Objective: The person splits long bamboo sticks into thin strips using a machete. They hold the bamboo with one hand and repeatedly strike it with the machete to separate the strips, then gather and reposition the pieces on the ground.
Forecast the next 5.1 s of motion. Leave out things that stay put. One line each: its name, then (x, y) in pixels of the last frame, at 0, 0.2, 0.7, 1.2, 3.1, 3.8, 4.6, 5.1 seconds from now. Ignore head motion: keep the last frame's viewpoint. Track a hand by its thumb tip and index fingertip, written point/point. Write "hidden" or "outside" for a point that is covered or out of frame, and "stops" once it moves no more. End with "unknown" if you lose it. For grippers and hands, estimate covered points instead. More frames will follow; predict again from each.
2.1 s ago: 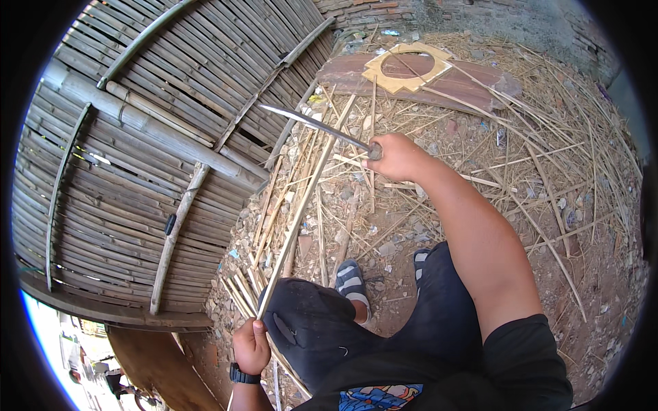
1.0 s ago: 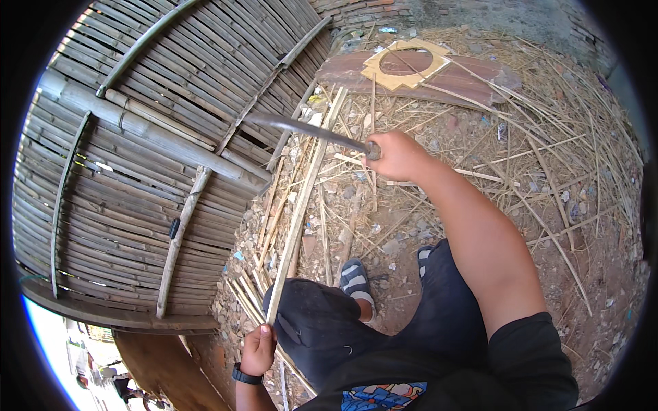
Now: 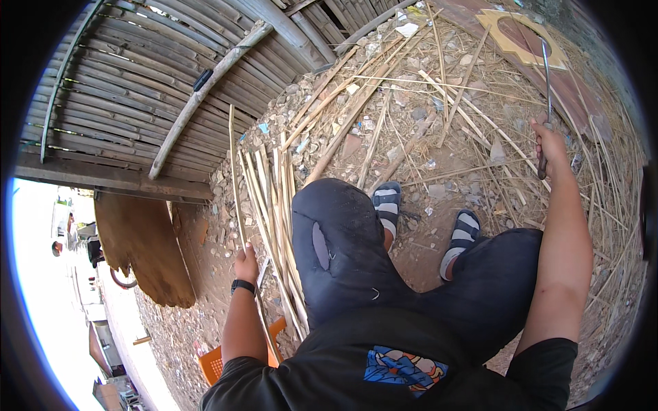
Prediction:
machete with wooden handle: (548, 108) (547, 109) (540, 111) (526, 111) (563, 226) (568, 233) (543, 222) (551, 183)
pale split bamboo strip: (243, 231) (259, 224) (259, 224) (259, 224) hidden hidden hidden hidden
long wide tan bamboo strip: hidden hidden hidden hidden (571, 249) (571, 249) (560, 252) (553, 230)
left hand: (248, 243)/(252, 254) (251, 244)/(240, 249) (288, 270)/(274, 271) (331, 240)/(329, 231) (383, 121)/(383, 122) (357, 116)/(354, 121) (362, 116)/(358, 120) (364, 117)/(360, 121)
right hand: (533, 122)/(538, 132) (533, 126)/(539, 136) (530, 127)/(538, 136) (521, 130)/(530, 135) (553, 248)/(562, 250) (556, 254)/(564, 254) (534, 244)/(539, 247) (548, 210)/(554, 207)

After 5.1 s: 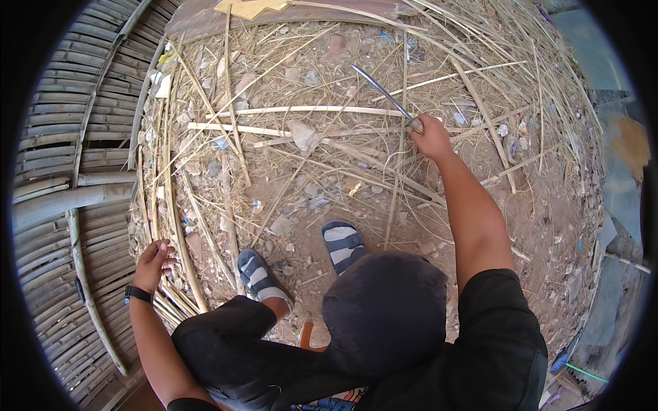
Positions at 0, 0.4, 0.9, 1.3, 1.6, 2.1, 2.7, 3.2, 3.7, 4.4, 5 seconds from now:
machete with wooden handle: (395, 103) (385, 109) (390, 129) (445, 122) (467, 139) (403, 165) (371, 154) (377, 70) (306, 45) (510, 41) (537, 122)
long wide tan bamboo strip: (434, 196) (434, 196) (434, 196) (434, 196) (434, 196) (434, 196) (411, 207) (433, 184) (276, 278) (117, 117) (67, 253)
pale flat bamboo strip: (314, 108) (314, 108) (314, 108) (343, 121) (363, 136) (357, 147) stops
thin bamboo sliver: hidden hidden hidden hidden (331, 178) (331, 178) (331, 178) (359, 87) (358, 21) (412, 166) (278, 225)
left hand: (163, 245)/(169, 242) (165, 247)/(170, 245) (167, 244)/(171, 242) (161, 241)/(168, 239) (160, 244)/(167, 239) (160, 243)/(166, 238) (161, 241)/(167, 237) (205, 190)/(208, 173) (163, 11)/(188, 19) unknown
right hand: (413, 132)/(419, 121) (406, 133)/(412, 120) (420, 152)/(418, 137) (467, 153)/(469, 140) (480, 169)/(486, 157) (422, 197)/(425, 178) (406, 180)/(405, 165) (415, 127)/(424, 109) (367, 142)/(381, 109) (522, 132)/(532, 106) (536, 190)/(548, 169)

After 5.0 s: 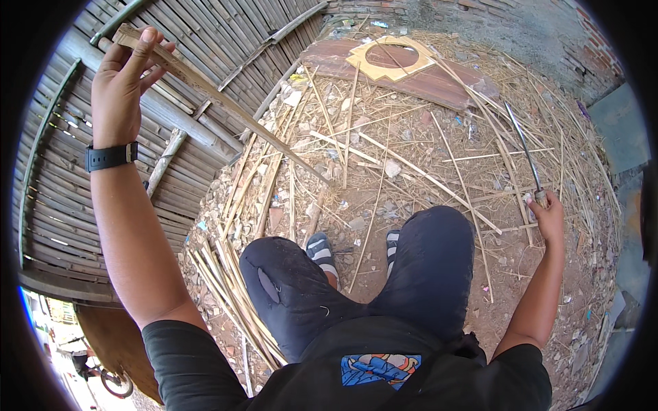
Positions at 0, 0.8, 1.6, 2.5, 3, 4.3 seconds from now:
machete with wooden handle: (529, 161) (300, 149) (258, 186) (344, 171) (345, 166) (377, 89)
long wide tan bamboo strip: (247, 120) (229, 133) (217, 176) (243, 194) (244, 219) (358, 111)
left hand: (149, 35)/(152, 32) (97, 98)/(102, 75) (45, 164)/(77, 154) (35, 240)/(58, 232) unknown
right hand: (530, 202)/(540, 194) (312, 189)/(326, 181) (286, 227)/(297, 213) (324, 190)/(331, 194) (322, 184)/(330, 190) (347, 134)/(358, 132)

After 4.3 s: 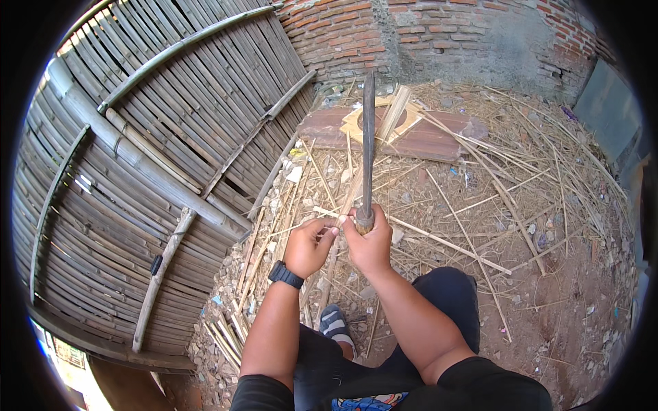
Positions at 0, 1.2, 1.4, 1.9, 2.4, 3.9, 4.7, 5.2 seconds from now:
machete with wooden handle: (368, 170) (400, 156) (411, 160) (420, 154) (413, 132) (347, 215) (444, 185) (418, 182)
long wide tan bamboo strip: (352, 197) (354, 188) (361, 186) (345, 170) (319, 165) (404, 215) (413, 263) (345, 226)
left hand: (336, 233)/(333, 224) (335, 214)/(342, 207) (349, 222)/(356, 213) (344, 217)/(340, 207) (320, 207)/(325, 196) (221, 193)/(230, 187) (371, 299)/(363, 293) (314, 236)/(305, 233)
right hand: (345, 218)/(355, 214) (355, 208)/(364, 201) (363, 202)/(375, 197) (374, 191)/(387, 188) (398, 183)/(404, 174) (374, 237)/(378, 233) (451, 182)/(441, 189) (405, 205)/(415, 200)

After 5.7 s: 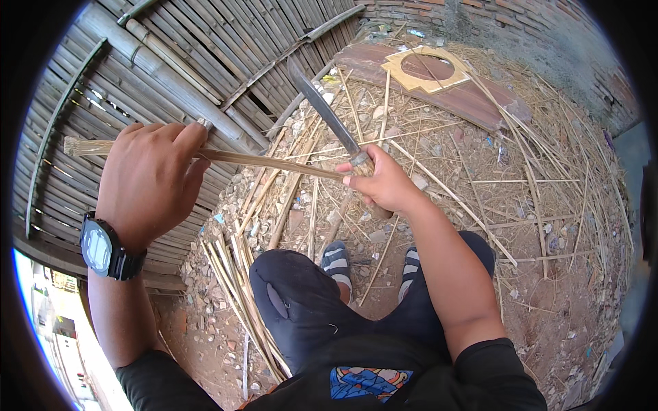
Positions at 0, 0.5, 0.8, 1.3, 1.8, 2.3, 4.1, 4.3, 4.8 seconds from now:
machete with wooden handle: (342, 136) (331, 158) (336, 154) (376, 135) (287, 198) (336, 207) (361, 223) (371, 224) (363, 213)
long wide tan bamboo strip: (252, 160) (235, 173) (255, 162) (249, 199) (240, 186) (251, 189) (256, 188) stops
left hand: (195, 161)/(188, 147) (106, 224)/(131, 165) (132, 137)/(170, 119) (111, 216)/(118, 224) (129, 184)/(157, 167) (128, 180)/(154, 170) (144, 189)/(165, 178) stops
right hand: (345, 181)/(353, 156) (341, 203)/(345, 176) (350, 200)/(354, 173) (375, 170)/(387, 161) (304, 239)/(315, 228) (342, 238)/(349, 229) (355, 229)/(355, 236) (360, 231)/(360, 235) (359, 217)/(356, 223)

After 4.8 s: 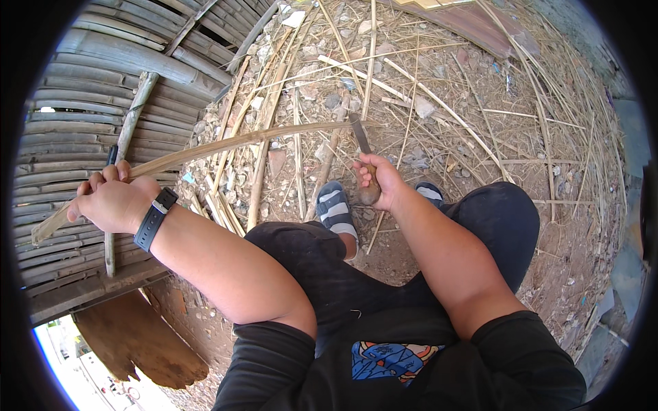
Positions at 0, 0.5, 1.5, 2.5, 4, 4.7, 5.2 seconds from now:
machete with wooden handle: (365, 150) (326, 139) (313, 82) (337, 58) (357, 107) (360, 106) (361, 114)
long wide tan bamboo strip: (221, 145) (210, 141) (195, 151) (205, 82) (152, 130) (161, 127) (155, 136)
left hand: (68, 212)/(88, 179) (62, 211)/(82, 176) (42, 231)/(59, 203) (300, 81)/(290, 66) (204, 70)/(182, 69) (224, 61)/(200, 60) (213, 62)/(192, 63)
right hand: (361, 156)/(357, 163) (337, 153)/(329, 166) (317, 130)/(320, 107) (322, 103)/(333, 89) (378, 159)/(377, 156) (386, 164)/(379, 160) (395, 174)/(389, 173)

